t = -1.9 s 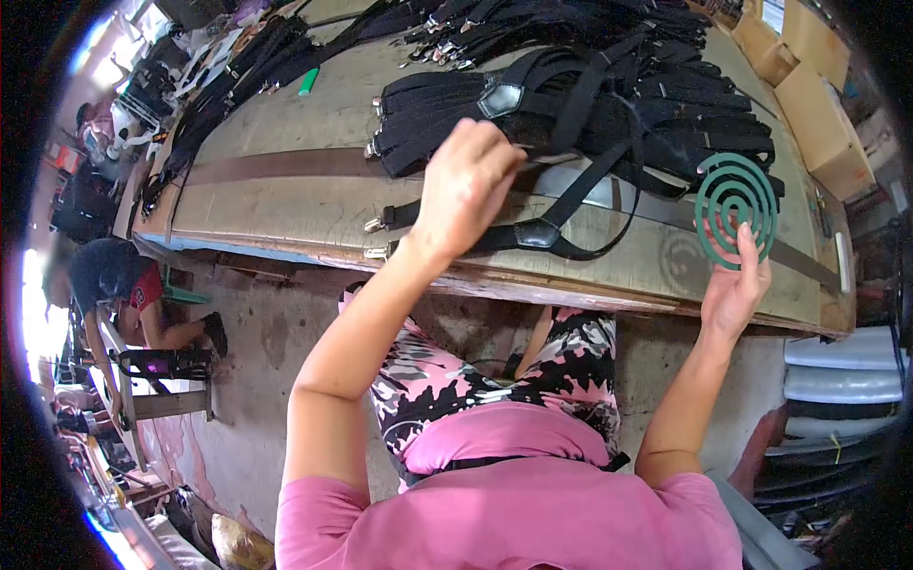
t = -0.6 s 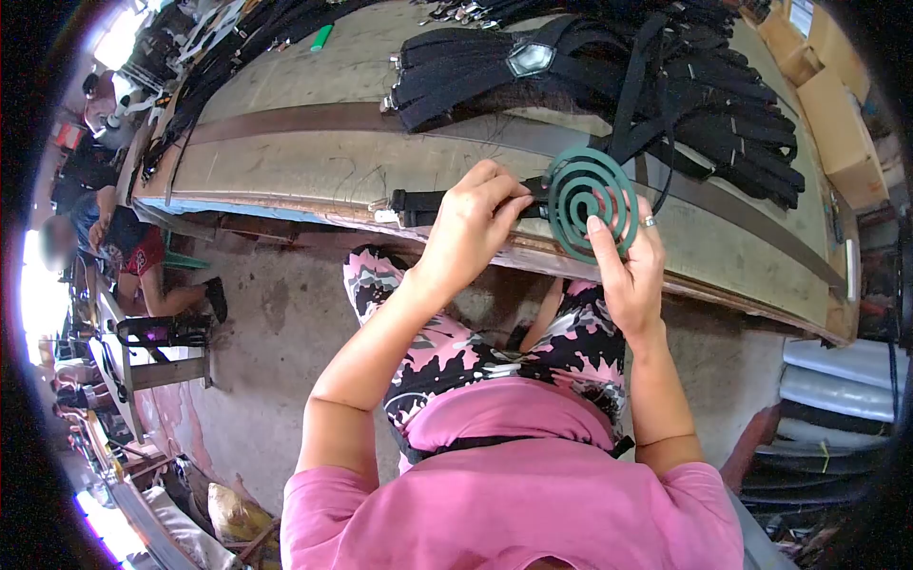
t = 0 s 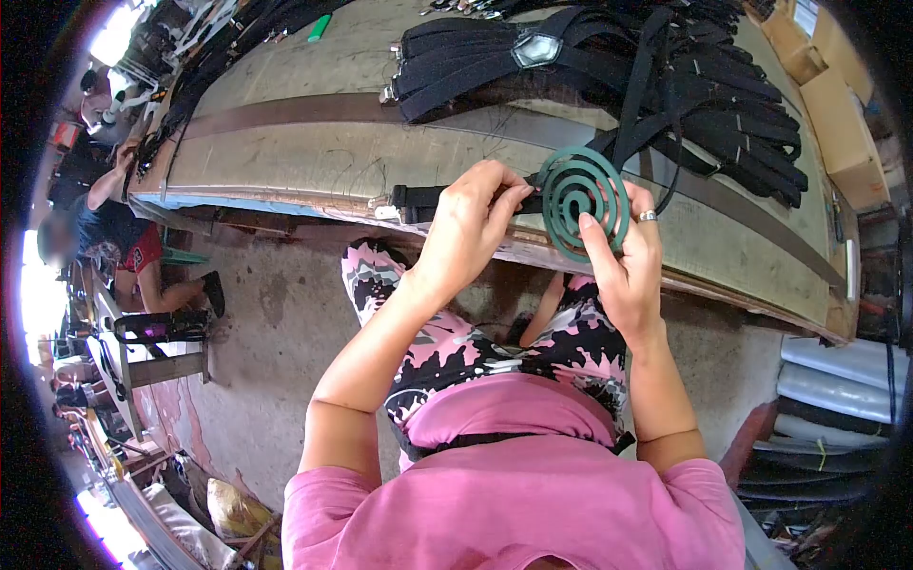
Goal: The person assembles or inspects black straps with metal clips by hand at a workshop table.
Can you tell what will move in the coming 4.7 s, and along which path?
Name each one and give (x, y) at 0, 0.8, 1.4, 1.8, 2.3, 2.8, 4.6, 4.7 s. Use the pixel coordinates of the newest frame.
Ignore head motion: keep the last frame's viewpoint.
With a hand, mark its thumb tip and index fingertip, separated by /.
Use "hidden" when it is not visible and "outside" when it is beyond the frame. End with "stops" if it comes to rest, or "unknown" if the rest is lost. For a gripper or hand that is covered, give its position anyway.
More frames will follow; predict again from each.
green mosquito coil: (583, 205) (580, 180) (574, 175) (576, 176) (806, 251) (797, 272) hidden hidden
black suspenders with metal clips: (573, 182) (573, 183) (565, 181) (565, 181) (584, 193) (622, 156) hidden hidden
left hand: (518, 189)/(515, 187) (516, 170)/(514, 158) (514, 170)/(506, 170) (513, 171)/(506, 164) (570, 238)/(569, 167) (574, 192)/(570, 159) unknown
right hand: (586, 222)/(584, 209) (586, 195)/(584, 194) (576, 184)/(580, 194) (577, 186)/(577, 191) (807, 257)/(802, 247) (799, 277)/(797, 268) unknown

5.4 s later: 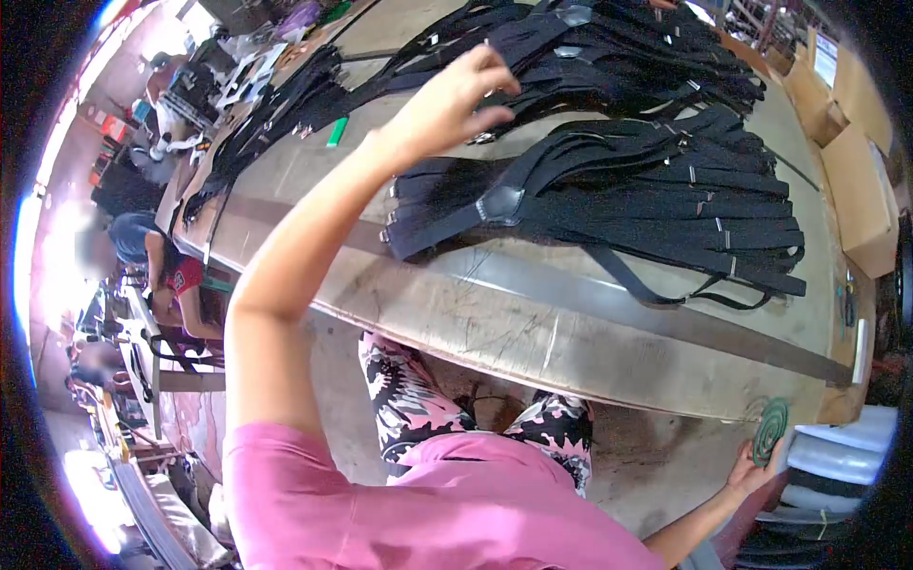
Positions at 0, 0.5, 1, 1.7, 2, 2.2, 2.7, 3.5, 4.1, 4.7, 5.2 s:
green mosquito coil: (770, 430) (761, 422) (621, 226) (512, 211) (506, 213) (505, 214) (513, 216) (518, 223) (515, 229) (582, 198) (477, 225)
black suspenders with metal clips: (501, 204) (501, 204) (502, 200) (488, 206) (483, 208) stops
left hand: (507, 112)/(511, 88) (472, 238)/(469, 204) (484, 228)/(484, 218) (456, 209)/(453, 205) (457, 208)/(454, 204) (457, 209)/(453, 205) (455, 210)/(452, 207) (472, 230)/(467, 225) (469, 227)/(464, 223) (465, 254)/(456, 225) (404, 259)/(388, 239)
right hand: (777, 438)/(772, 425) (764, 427)/(760, 421) (637, 240)/(623, 236) (516, 226)/(516, 218) (511, 227)/(511, 219) (509, 228)/(511, 219) (514, 228)/(516, 220) (522, 235)/(521, 224) (520, 243)/(517, 231) (586, 213)/(582, 194) (483, 243)/(478, 219)

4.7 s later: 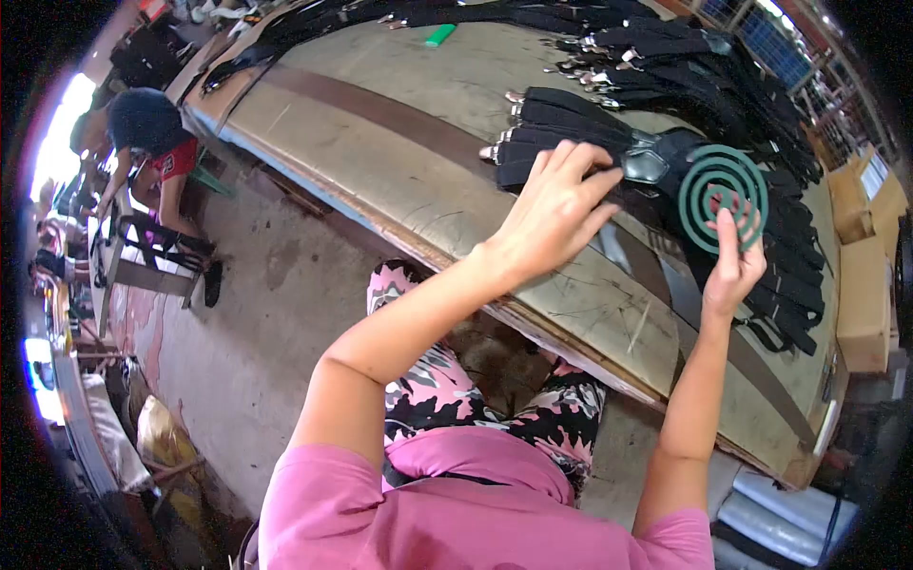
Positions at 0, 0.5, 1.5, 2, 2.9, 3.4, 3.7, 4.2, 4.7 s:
green mosquito coil: (723, 199) (668, 179) (540, 206) (534, 214) (539, 216) (542, 226) (537, 229) (555, 218) (548, 198)
black suspenders with metal clips: (643, 165) (648, 168) (621, 183) stops
left hand: (605, 206)/(613, 171) (514, 188)/(509, 156) (463, 209)/(461, 190) (478, 199)/(470, 193) (464, 207)/(467, 182) (477, 225)/(471, 216) (473, 221)/(467, 212) (478, 210)/(473, 189) (472, 231)/(490, 214)
right hand: (724, 214)/(723, 196) (669, 200)/(667, 174) (542, 218)/(535, 211) (536, 224)/(532, 220) (543, 222)/(537, 210) (546, 233)/(539, 228) (539, 239)/(537, 238) (558, 226)/(550, 221) (552, 212)/(543, 206)

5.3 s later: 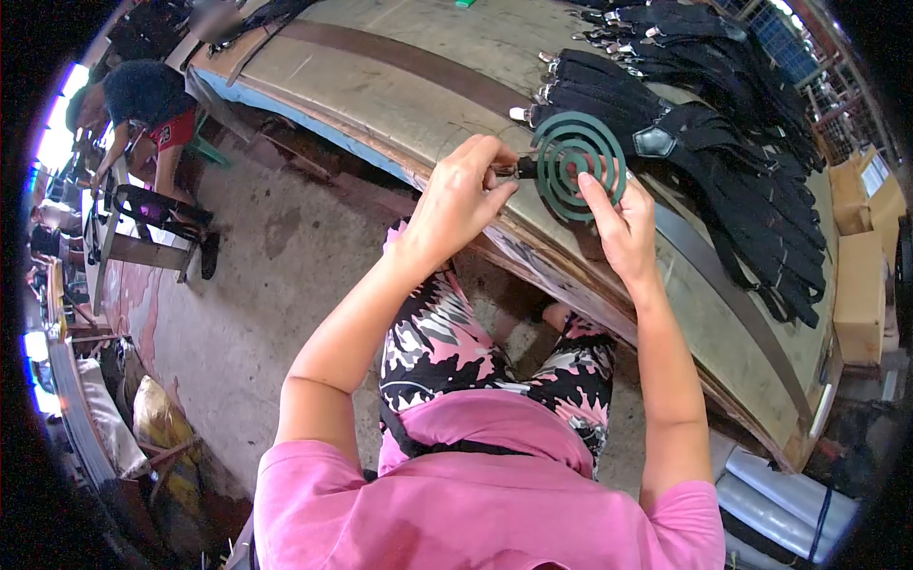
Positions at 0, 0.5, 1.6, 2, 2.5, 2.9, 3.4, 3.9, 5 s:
green mosquito coil: (579, 167) (581, 177) (583, 172) (581, 170) (580, 169) (581, 170) (580, 169) (580, 170) (759, 217)
left hand: (513, 184)/(516, 160) (515, 181)/(515, 170) (515, 159)/(509, 154) (521, 159)/(514, 156) stops
right hand: (584, 180)/(577, 170) (587, 188)/(578, 179) (589, 181)/(578, 178) (585, 178)/(578, 168) (584, 178)/(576, 167) (585, 178)/(578, 170) (585, 178)/(577, 169) (586, 175)/(577, 167) (764, 233)/(758, 216)

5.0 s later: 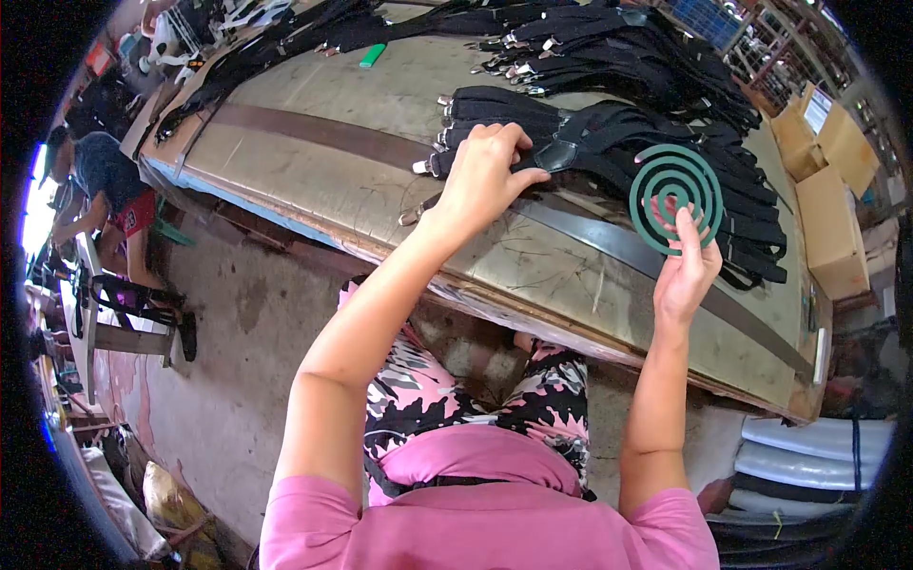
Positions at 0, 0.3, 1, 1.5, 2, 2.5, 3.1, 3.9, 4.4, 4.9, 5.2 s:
green mosquito coil: (676, 199) (693, 210) (585, 215) (563, 242) (553, 252) (551, 253) (554, 253) (570, 225) (545, 234) (560, 223) (558, 229)
black suspenders with metal clips: (556, 155) (563, 138) (525, 241) (522, 234) stops
left hand: (539, 173)/(522, 149) (556, 162)/(541, 136) (476, 267)/(513, 244) (497, 258)/(498, 234) (496, 248)/(497, 235) (492, 248)/(492, 239) (492, 243)/(488, 238) (503, 221)/(494, 216) (489, 212)/(478, 213) (509, 227)/(494, 217) (503, 219)/(487, 216)
right hand: (684, 214)/(676, 198) (699, 228)/(692, 208) (594, 232)/(581, 221) (564, 256)/(556, 246) (555, 266)/(550, 262) (553, 267)/(550, 264) (556, 264)/(550, 264) (575, 237)/(561, 227) (549, 242)/(545, 243) (563, 233)/(552, 237) (560, 239)/(552, 243)

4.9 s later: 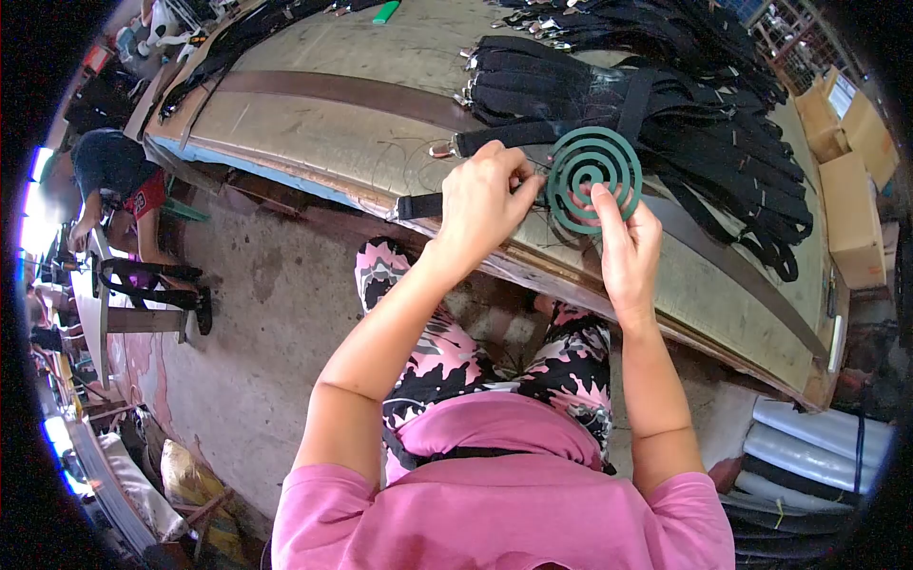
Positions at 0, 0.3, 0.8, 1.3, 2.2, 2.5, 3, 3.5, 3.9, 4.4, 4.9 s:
green mosquito coil: (593, 180) (592, 185) (578, 191) (595, 187) (586, 163) (510, 129) (504, 135) (643, 210) (771, 386) (782, 348) (550, 114)
black suspenders with metal clips: (553, 188) (553, 189) (552, 188) (550, 188) (571, 186) (565, 186) (558, 187) (574, 198) (553, 194) (566, 198) (577, 195)
left hand: (538, 182)/(522, 172) (531, 174)/(515, 171) (522, 170)/(506, 171) (517, 182)/(507, 175) (456, 149)/(458, 131) (451, 155)/(447, 136) (453, 154)/(449, 141) (457, 144)/(455, 130) (451, 130)/(442, 132) (452, 139)/(444, 132) (454, 146)/(451, 138)
right hand: (597, 189)/(585, 194) (594, 196)/(585, 200) (581, 200)/(575, 200) (595, 198)/(585, 200) (590, 180)/(580, 174) (516, 138)/(517, 143) (510, 141)/(506, 141) (681, 205)/(655, 215) (789, 380)/(773, 378) (785, 358)/(781, 342) (553, 136)/(544, 131)

